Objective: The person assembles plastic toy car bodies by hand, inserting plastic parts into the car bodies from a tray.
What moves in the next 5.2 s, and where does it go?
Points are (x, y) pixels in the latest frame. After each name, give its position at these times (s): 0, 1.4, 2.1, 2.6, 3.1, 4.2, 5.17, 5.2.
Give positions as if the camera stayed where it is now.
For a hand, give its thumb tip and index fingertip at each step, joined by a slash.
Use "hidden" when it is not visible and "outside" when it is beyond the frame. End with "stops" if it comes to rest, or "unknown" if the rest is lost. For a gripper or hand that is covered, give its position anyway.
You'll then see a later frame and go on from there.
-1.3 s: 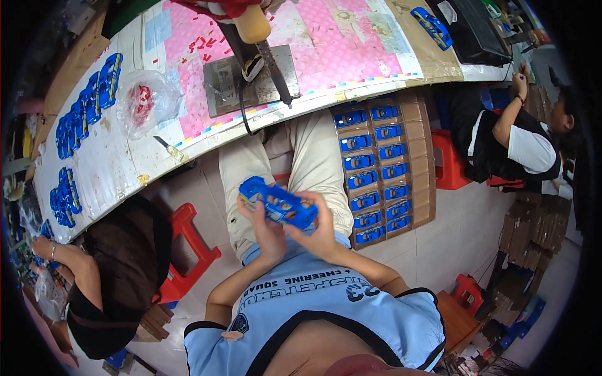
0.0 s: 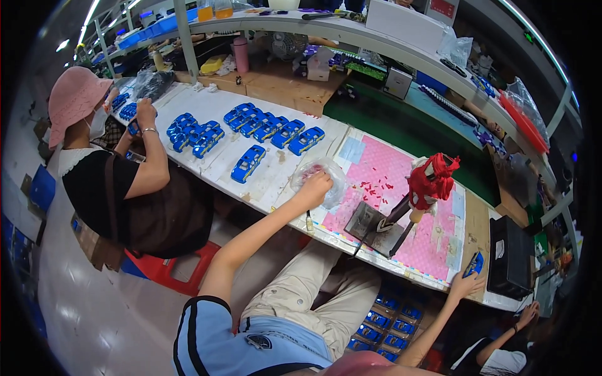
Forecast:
blue toy car body: (474, 265) (454, 261) (455, 262) (452, 297) (397, 302) (400, 290) (397, 285) (395, 285)
small red plastic part: hidden hidden hidden (330, 176) (379, 309) (368, 317) hidden hidden
left hand: (324, 187)/(328, 185) (315, 178)/(315, 175) (322, 173)/(321, 171) (327, 179)/(328, 175) (370, 307)/(379, 302) (359, 311)/(365, 312) (351, 327)/(366, 312) (351, 324)/(364, 309)
right hand: (466, 273)/(478, 272) (447, 259)/(463, 256) (448, 258)/(464, 258) (446, 291)/(461, 290) (383, 361)/(377, 311) (360, 355)/(365, 314) (369, 345)/(355, 311) (370, 339)/(353, 309)

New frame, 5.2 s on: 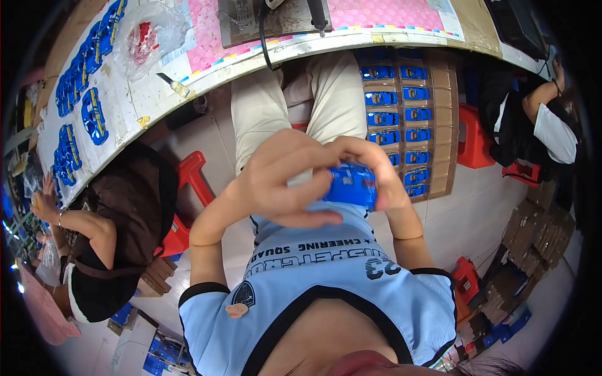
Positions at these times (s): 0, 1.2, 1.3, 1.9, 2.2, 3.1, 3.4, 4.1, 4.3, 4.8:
blue toy car body: (348, 186) (371, 42) (374, 44) (374, 46) (375, 47) (377, 46) (378, 47) (347, 102) (317, 121) (194, 143)
left hand: (334, 201)/(334, 174) (303, 52)/(310, 40) (300, 53)/(311, 38) (298, 50)/(316, 34) (300, 49)/(318, 34) unknown
right hand: (378, 225)/(323, 164) (370, 64)/(402, 32) (365, 69)/(405, 31) (357, 74)/(408, 26) (360, 74)/(410, 27) (360, 78)/(411, 30) (362, 75)/(414, 30) (349, 130)/(384, 97) (325, 150)/(357, 114) (249, 183)/(246, 139)

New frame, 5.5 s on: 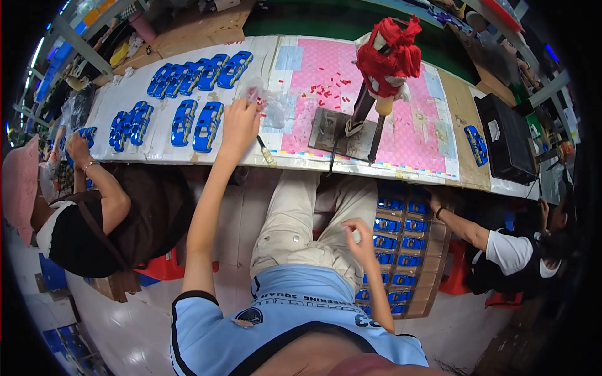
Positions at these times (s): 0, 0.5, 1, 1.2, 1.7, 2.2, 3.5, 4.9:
small knife with taped handle: (264, 150) (264, 150) (264, 150) (264, 150) (277, 155) (291, 160) (286, 165) (273, 137)
small red plastic part: hidden (259, 102) (287, 172) (287, 170) (279, 163) (278, 154) (279, 155) (254, 149)
left hand: (256, 115)/(256, 109) (258, 116)/(256, 113) (283, 175)/(282, 168) (281, 180)/(281, 171) (275, 167)/(277, 159) (277, 153)/(272, 149) (278, 154)/(274, 149) (253, 152)/(246, 146)
right hand: (349, 229)/(345, 225) (405, 204)/(402, 203) (302, 208)/(299, 205) (280, 175)/(281, 168) (279, 166)/(283, 161) (299, 168)/(302, 165) (286, 171)/(291, 178) (264, 151)/(276, 151)

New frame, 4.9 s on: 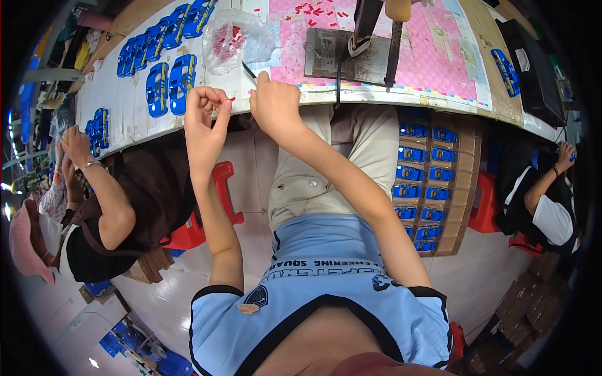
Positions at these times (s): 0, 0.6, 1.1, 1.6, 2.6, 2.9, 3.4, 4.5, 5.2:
blue toy car body: (505, 72) (505, 72) (509, 83) (500, 222) (418, 227) (414, 219) (388, 208) (381, 199) (393, 212)
small knife with taped handle: (254, 77) (243, 92) stops
small red plastic part: (231, 99) (250, 132) (266, 142) (360, 179) (395, 226) (392, 218) (393, 204) (374, 206) (388, 226)
left hand: (231, 102)/(219, 98) (250, 135)/(235, 126) (262, 149)/(250, 133) (354, 185)/(347, 161) (390, 228)/(402, 208) (384, 222)/(385, 211) (386, 205)/(388, 195) (374, 206)/(375, 197) (369, 233)/(388, 211)
right hand: (250, 94)/(264, 91) (460, 116)/(466, 116) (510, 87)/(513, 89) (519, 257)/(521, 212) (411, 268)/(424, 223) (405, 263)/(420, 217) (399, 250)/(418, 205) (384, 237)/(393, 204) (408, 248)/(402, 215)

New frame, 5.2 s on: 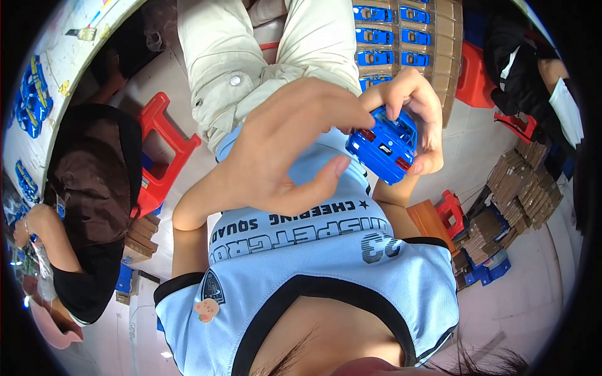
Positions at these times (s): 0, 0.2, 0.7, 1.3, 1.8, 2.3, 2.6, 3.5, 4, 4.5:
blue toy car body: (383, 146) (386, 138) (307, 81) outside hidden hidden hidden hidden hidden hidden
left hand: (332, 155)/(363, 113) (339, 156)/(374, 124) (279, 59)/(264, 27) outside outside outside outside outside outside outside
right hand: (410, 176)/(388, 111) (411, 164)/(384, 98) (347, 31)/(279, 31) outside unknown

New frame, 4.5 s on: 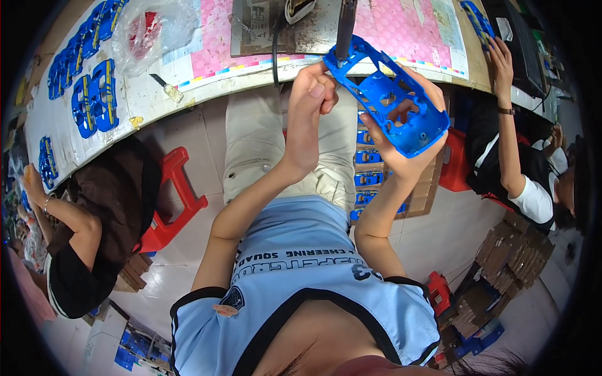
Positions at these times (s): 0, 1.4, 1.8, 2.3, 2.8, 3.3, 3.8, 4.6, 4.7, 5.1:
blue toy car body: (387, 95) (131, 101) (98, 94) (79, 101) (76, 115) stops
blue toy car body: (478, 24) (478, 24) (478, 24) (479, 31) (460, 43) (459, 52) (460, 59) (460, 64) stops
small red plastic part: hidden hidden hidden hidden hidden hidden (154, 16) (157, 96) (178, 129) (193, 157)
left hand: (319, 80)/(336, 66) (109, 100)/(123, 86) (92, 75)/(84, 87) (92, 85)/(78, 84) (140, 29)/(149, 15) (149, 29)/(152, 20) (151, 29)/(150, 22) (147, 103)/(152, 105) (166, 131)/(170, 132) (190, 157)/(183, 155)
right hand: (361, 109)/(405, 69) (250, 183)/(256, 155) (435, 92)/(442, 91) (477, 44)/(487, 42) (457, 41)/(472, 36) (447, 55)/(474, 62) (453, 63)/(476, 64) (239, 162)/(233, 166) (209, 154)/(198, 159) (196, 148)/(195, 161)

